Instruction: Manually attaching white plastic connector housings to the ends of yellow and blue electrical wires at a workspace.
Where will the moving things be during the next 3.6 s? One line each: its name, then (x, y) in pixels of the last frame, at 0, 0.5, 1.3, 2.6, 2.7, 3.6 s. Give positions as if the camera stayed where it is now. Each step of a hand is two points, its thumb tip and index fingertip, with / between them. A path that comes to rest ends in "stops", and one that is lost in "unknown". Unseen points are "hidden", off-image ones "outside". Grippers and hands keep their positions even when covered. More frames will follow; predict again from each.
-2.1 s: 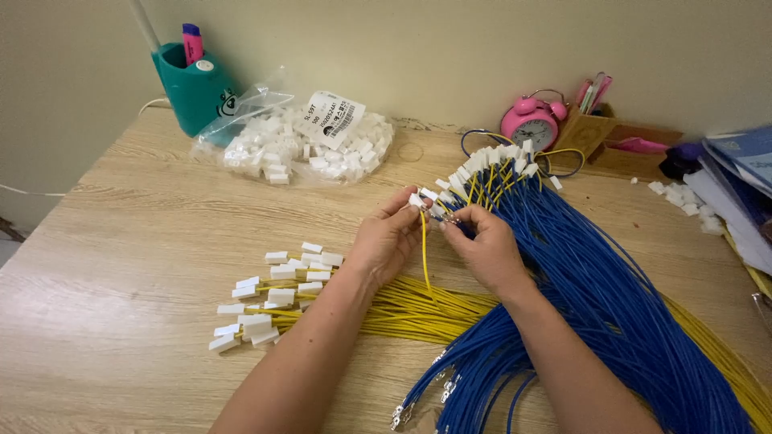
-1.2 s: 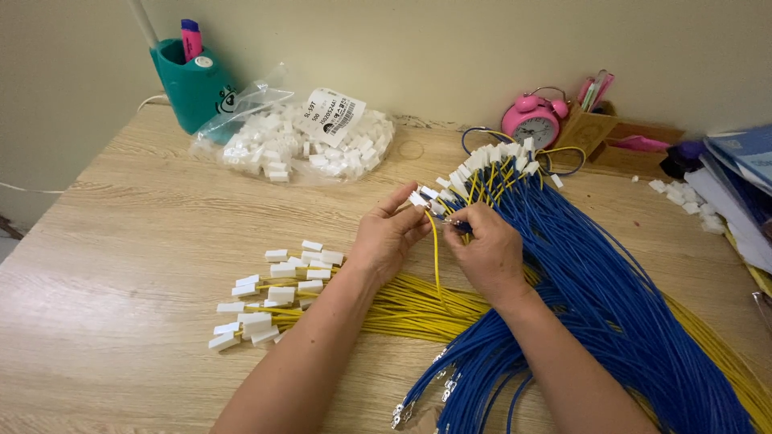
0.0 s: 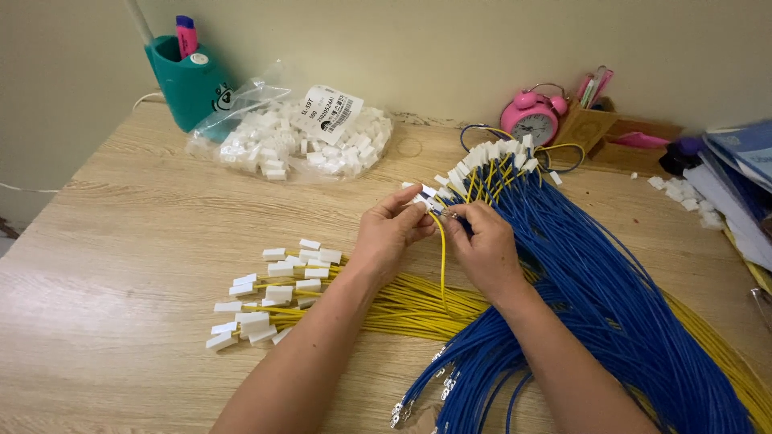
left hand: (423, 207)/(421, 188) (428, 209)/(426, 192) (429, 211)/(427, 193) (428, 212)/(427, 193) (426, 213)/(425, 195) (442, 212)/(441, 204)

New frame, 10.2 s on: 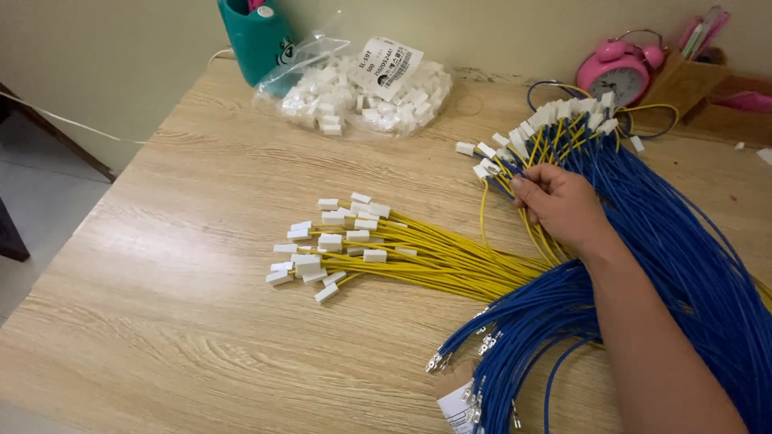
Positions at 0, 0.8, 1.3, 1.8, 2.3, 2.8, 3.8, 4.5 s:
yellow wire with white connector: hidden hidden hidden (480, 179) (499, 183) (490, 180) (491, 192) (494, 197)
blue wire with metal terminal: (516, 178) (519, 179) (515, 179) (530, 165) (534, 163) (533, 162) (525, 169) (527, 173)
right hand: (516, 179)/(517, 184) (518, 183)/(518, 189) (517, 185)/(515, 183) (524, 172)/(521, 176) (528, 168)/(523, 172) (527, 163)/(523, 168) (517, 175)/(519, 174) (518, 175)/(523, 173)

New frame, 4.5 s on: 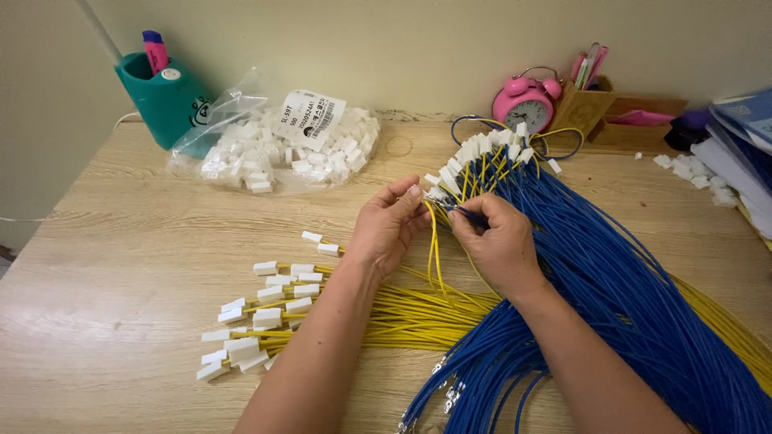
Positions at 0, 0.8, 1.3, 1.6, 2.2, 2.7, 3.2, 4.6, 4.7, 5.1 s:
yellow wire with white connector: (435, 241) (438, 244) (447, 251) (448, 252) (443, 249) (427, 268) (436, 272) stops
yellow wire with white connector: hidden hidden hidden hidden hidden hidden hidden (408, 187) (402, 197) (405, 232)
blue wire with metal terminal: hidden hidden hidden hidden hidden hidden (432, 221) (449, 213) (447, 216) (438, 219)
left hand: (421, 190)/(419, 180) (424, 193)/(421, 184) (435, 198)/(431, 189) (439, 201)/(433, 192) (438, 202)/(430, 189) (430, 204)/(425, 189) (322, 237)/(329, 209) (369, 159)/(372, 150) (370, 160)/(373, 150) (407, 184)/(407, 173)
right hand: (455, 216)/(459, 214) (452, 216)/(456, 221) (454, 215)/(458, 220) (455, 215)/(459, 223) (456, 205)/(456, 209) (433, 234)/(420, 234) (438, 223)/(432, 227) (456, 207)/(456, 211) (459, 202)/(458, 208) (440, 222)/(442, 219)

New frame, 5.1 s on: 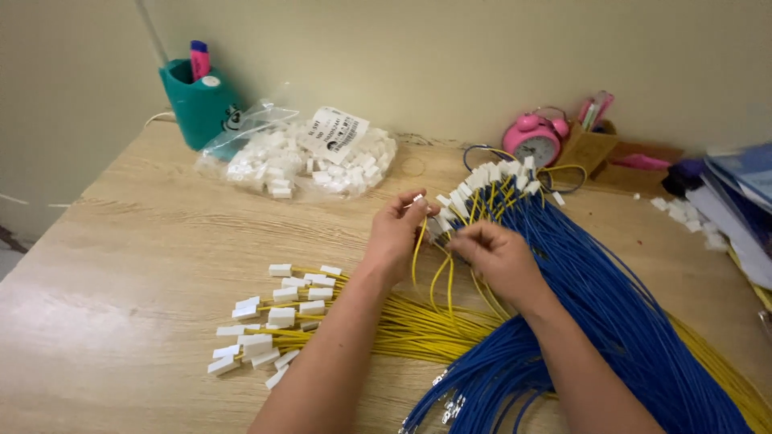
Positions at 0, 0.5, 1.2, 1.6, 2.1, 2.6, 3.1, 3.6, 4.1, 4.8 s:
yellow wire with white connector: (417, 247) (420, 250) (426, 257) (430, 258) (438, 260) (441, 262) (441, 268) (441, 238) hidden hidden
blue wire with metal terminal: (451, 237) (465, 223) (461, 234) (463, 234) (466, 236) (468, 236) (469, 237) hidden hidden hidden
left hand: (424, 202)/(424, 192) (432, 204)/(430, 195) (430, 204)/(426, 198) (436, 205)/(431, 198) (446, 211)/(442, 205) (449, 212)/(445, 207) (454, 217)/(448, 210) (419, 201)/(421, 196) (453, 300)/(434, 284) (446, 333)/(438, 323)
right hand: (453, 240)/(454, 238) (477, 222)/(468, 224) (460, 238)/(461, 235) (465, 236)/(465, 236) (464, 236)/(465, 241) (470, 235)/(468, 239) (466, 235)/(466, 238) (403, 295)/(407, 294) (466, 258)/(481, 260) (502, 253)/(518, 256)

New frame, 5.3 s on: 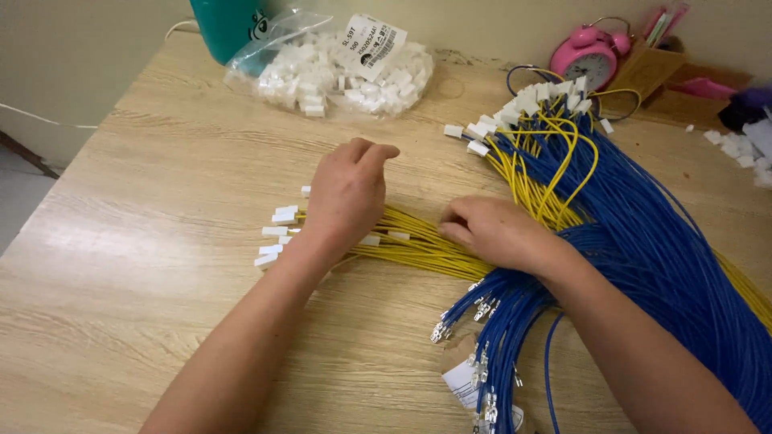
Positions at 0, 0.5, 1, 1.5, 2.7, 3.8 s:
bunch of yellow wires with white connectors: (410, 223) (425, 204) (448, 157) (463, 145) (444, 187) (442, 192)
left hand: (379, 166)/(395, 152) (371, 148)/(385, 128) (365, 127)/(366, 102) (420, 147)/(417, 152) (424, 141)/(424, 143) (428, 144)/(428, 143)
right hand: (439, 229)/(445, 225) (440, 218)/(460, 226) (467, 175)/(468, 190) (475, 167)/(473, 183) (471, 172)/(476, 171) (500, 249)/(502, 252)

